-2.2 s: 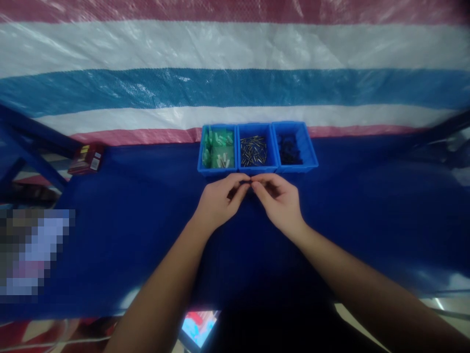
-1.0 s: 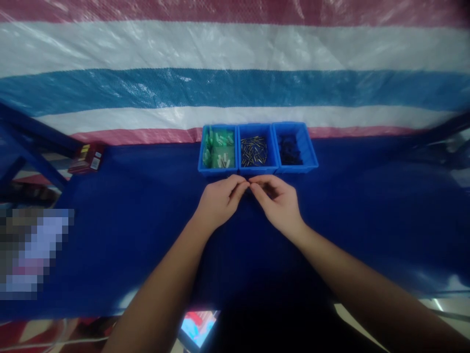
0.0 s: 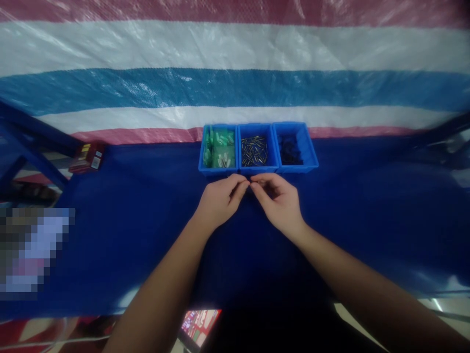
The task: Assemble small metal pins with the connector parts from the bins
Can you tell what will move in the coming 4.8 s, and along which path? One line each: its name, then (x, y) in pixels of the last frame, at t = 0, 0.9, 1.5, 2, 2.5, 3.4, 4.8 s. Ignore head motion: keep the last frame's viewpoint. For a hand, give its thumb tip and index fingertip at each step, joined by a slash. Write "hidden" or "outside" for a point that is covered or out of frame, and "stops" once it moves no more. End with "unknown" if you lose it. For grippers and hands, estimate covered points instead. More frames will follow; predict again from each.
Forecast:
left hand: (246, 186)/(246, 186) (245, 187)/(248, 181) (247, 187)/(246, 189) (247, 187)/(246, 189) (248, 187)/(247, 190) (248, 189)/(237, 201) (243, 187)/(243, 186)
right hand: (253, 185)/(252, 180) (254, 184)/(252, 180) (253, 183)/(251, 179) (253, 183)/(251, 183) (254, 181)/(253, 178) (247, 193)/(243, 189) (249, 185)/(250, 182)

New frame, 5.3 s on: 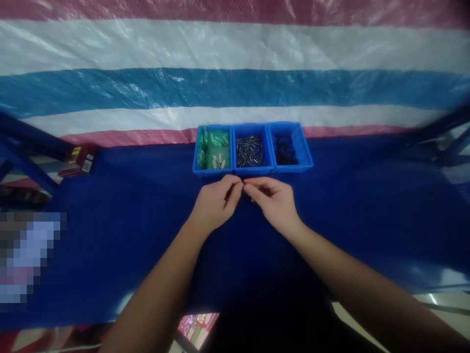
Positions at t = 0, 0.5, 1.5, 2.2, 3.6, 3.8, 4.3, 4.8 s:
bunch of small metal pins: hidden hidden (255, 156) (254, 152) hidden (250, 178) (238, 192) (239, 193)
left hand: (240, 186)/(240, 187) (236, 184)/(238, 191) (236, 183)/(235, 192) (236, 184)/(236, 193) (233, 181)/(233, 192) (232, 180)/(231, 191) stops
right hand: (244, 186)/(244, 182) (264, 171)/(264, 169) (274, 161)/(261, 162) (258, 153)/(255, 157) (298, 135)/(292, 126) (255, 179)/(245, 170) (244, 199)/(230, 184) (247, 194)/(234, 190)

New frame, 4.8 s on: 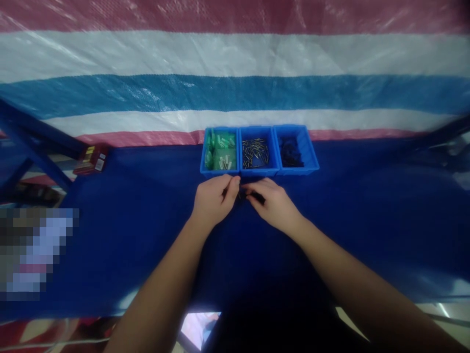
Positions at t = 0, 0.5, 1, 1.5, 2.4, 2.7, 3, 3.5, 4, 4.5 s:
bunch of small metal pins: (245, 194) (248, 190) (247, 194) (247, 193) (254, 187) (251, 185) (249, 185) stops
left hand: (237, 180)/(237, 189) (242, 183)/(240, 192) (240, 183)/(238, 191) (242, 184)/(239, 193) (248, 191)/(250, 187) (244, 190)/(247, 186) (244, 191)/(246, 185) (241, 191)/(245, 188) (245, 195)/(248, 193) (245, 194)/(248, 194)
right hand: (252, 196)/(240, 191) (256, 193)/(245, 191) (251, 198)/(243, 196) (252, 197)/(241, 194) (258, 180)/(255, 179) (255, 185)/(253, 181) (253, 188)/(250, 187) (249, 191)/(246, 193) (251, 191)/(248, 194) (252, 190)/(250, 197)

